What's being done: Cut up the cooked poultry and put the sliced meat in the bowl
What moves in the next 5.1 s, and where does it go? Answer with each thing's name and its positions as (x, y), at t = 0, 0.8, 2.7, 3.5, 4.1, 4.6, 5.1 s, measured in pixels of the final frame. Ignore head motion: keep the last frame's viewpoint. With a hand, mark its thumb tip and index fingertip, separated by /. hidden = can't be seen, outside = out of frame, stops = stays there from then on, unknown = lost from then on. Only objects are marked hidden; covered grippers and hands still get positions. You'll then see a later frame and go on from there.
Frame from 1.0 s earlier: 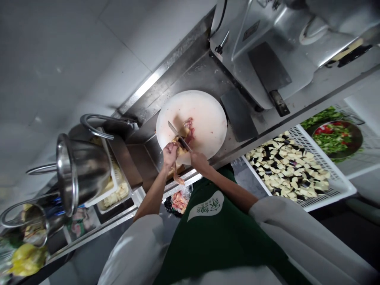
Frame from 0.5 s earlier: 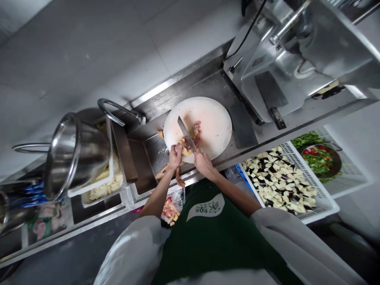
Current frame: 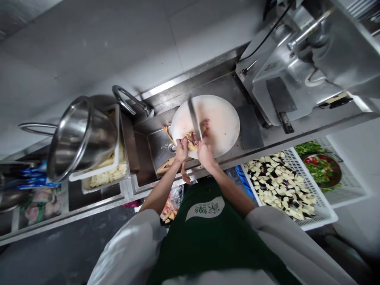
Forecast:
steel cleaver: (195, 119) (194, 144) (233, 149) (214, 142) (211, 134) (186, 134) (194, 139)
poultry leg with foot: (189, 146) (186, 149) (189, 106) stops
bony poultry piece: hidden hidden (200, 140) (186, 139) (192, 142) (188, 145) (188, 146)
left hand: (186, 140)/(184, 143) (185, 143)/(181, 143) (205, 139)/(202, 135) (185, 139)/(181, 138) (186, 145)/(182, 137) (183, 148)/(182, 147) (183, 147)/(181, 144)
right hand: (200, 145)/(201, 142) (199, 162)/(198, 159) (239, 165)/(237, 167) (225, 156)/(226, 158) (220, 151)/(222, 152) (199, 147)/(199, 144) unknown

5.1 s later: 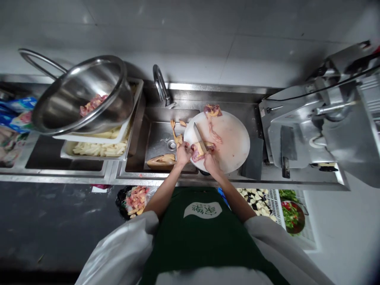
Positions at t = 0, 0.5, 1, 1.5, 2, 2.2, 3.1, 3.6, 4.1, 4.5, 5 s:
steel cleaver: (207, 148) (211, 155) (221, 146) (205, 139) (203, 135) (208, 142) (207, 145) (198, 140) (207, 124) (194, 135) (258, 158)
left hand: (193, 150)/(192, 146) (194, 150)/(191, 148) (198, 148)/(193, 147) (195, 148)/(191, 148) (194, 149)/(191, 149) (194, 149)/(191, 150) (190, 150)/(188, 151) (198, 154)/(199, 152) (181, 154)/(182, 153) (196, 156)/(198, 155) (226, 145)/(226, 141)

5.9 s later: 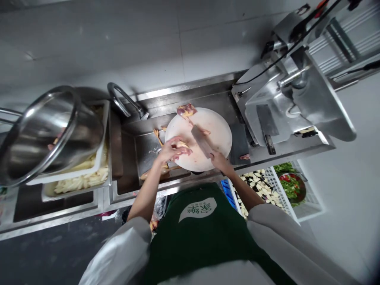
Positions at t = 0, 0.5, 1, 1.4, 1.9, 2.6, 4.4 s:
steel cleaver: (202, 142) (186, 147) (183, 145) (180, 130) (186, 143) (187, 145) (243, 155)
poultry strip with yellow skin: (181, 147) (180, 156) (175, 157) (176, 158) (174, 159) (174, 159) hidden
handful of chopped poultry: hidden (201, 138) (201, 138) (201, 138) (201, 138) (201, 138) (197, 148)
left hand: (184, 150)/(181, 142) (175, 156)/(172, 156) (175, 160)/(173, 160) (174, 160)/(172, 160) (172, 162)/(170, 163) (180, 158)/(180, 157) (199, 148)/(202, 145)
right hand: (210, 155)/(210, 155) (197, 163)/(197, 162) (193, 160)/(193, 160) (188, 157)/(189, 155) (195, 155)/(196, 153) (194, 158)/(195, 155) (247, 170)/(250, 176)

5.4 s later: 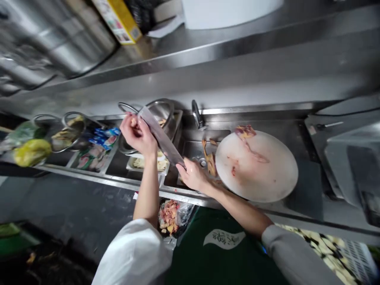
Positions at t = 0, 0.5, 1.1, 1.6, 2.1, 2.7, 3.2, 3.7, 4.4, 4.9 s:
steel cleaver: (161, 137) (260, 177) (320, 223) (294, 185) (288, 184) (288, 184) (291, 185) (282, 175) (237, 161) (236, 166)
poultry leg with foot: (246, 137) (246, 137) (257, 131) (238, 162) (254, 157) (248, 159) (253, 154) (240, 164) (239, 175) (244, 176)
handful of chopped poultry: (141, 127) (149, 130) hidden hidden hidden hidden hidden hidden hidden hidden
left hand: (152, 125)/(146, 119) (181, 123)/(184, 120) (269, 133)/(264, 135) (227, 143)/(226, 149) (234, 144)/(230, 154) (250, 168)/(247, 163) (256, 154)/(253, 162) (239, 177)/(232, 179) (236, 180)/(237, 182) (235, 181)/(233, 179)
right hand: (180, 167)/(181, 170) (260, 201)/(259, 203) (311, 240)/(304, 243) (301, 208)/(298, 212) (295, 210)/(293, 210) (296, 208)/(295, 209) (296, 208)/(295, 210) (288, 202)/(286, 202) (249, 187)/(247, 184) (254, 192)/(251, 185)

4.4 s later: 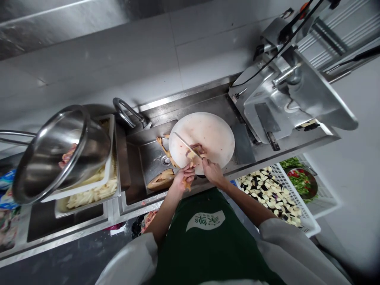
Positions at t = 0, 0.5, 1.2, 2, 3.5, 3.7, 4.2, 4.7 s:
steel cleaver: (188, 146) (189, 151) (198, 149) (194, 140) (218, 148) (230, 151) (231, 151) (200, 164)
poultry leg with foot: (193, 158) (196, 158) (193, 154) (193, 157) (183, 123) (197, 126) (205, 126) (205, 126)
poultry thigh piece: hidden hidden hidden hidden (203, 153) (203, 153) (201, 145) (175, 163)
left hand: (191, 164)/(192, 165) (189, 166)/(187, 164) (190, 166)/(189, 171) (191, 169)/(191, 177) (186, 131)/(188, 137) (198, 137)/(195, 137) (204, 148)/(202, 145) (171, 155)/(169, 154)
right hand: (204, 164)/(203, 162) (210, 166)/(207, 161) (212, 165)/(210, 160) (202, 159)/(204, 157) (222, 166)/(222, 170) (234, 169)/(233, 173) (238, 167)/(237, 171) (215, 172)/(217, 174)

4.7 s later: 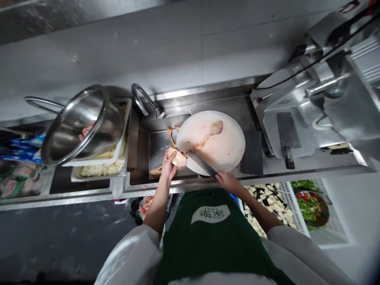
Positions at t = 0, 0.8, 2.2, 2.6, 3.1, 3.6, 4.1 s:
steel cleaver: (202, 164) (209, 148) (198, 118) (194, 124) (196, 141) (191, 146) (204, 143)
poultry thigh piece: (178, 158) (192, 145) (193, 157) (193, 158) (191, 159) (189, 160) (198, 155)
left hand: (175, 150)/(174, 148) (191, 142)/(191, 143) (190, 163)/(187, 166) (189, 165)/(185, 167) (187, 166)/(185, 167) (186, 164)/(184, 166) (197, 160)/(194, 159)
right hand: (217, 176)/(218, 178) (219, 162)/(220, 163) (207, 150)/(209, 148) (205, 147)/(206, 146) (205, 154)/(206, 156) (199, 160)/(200, 160) (213, 157)/(213, 156)

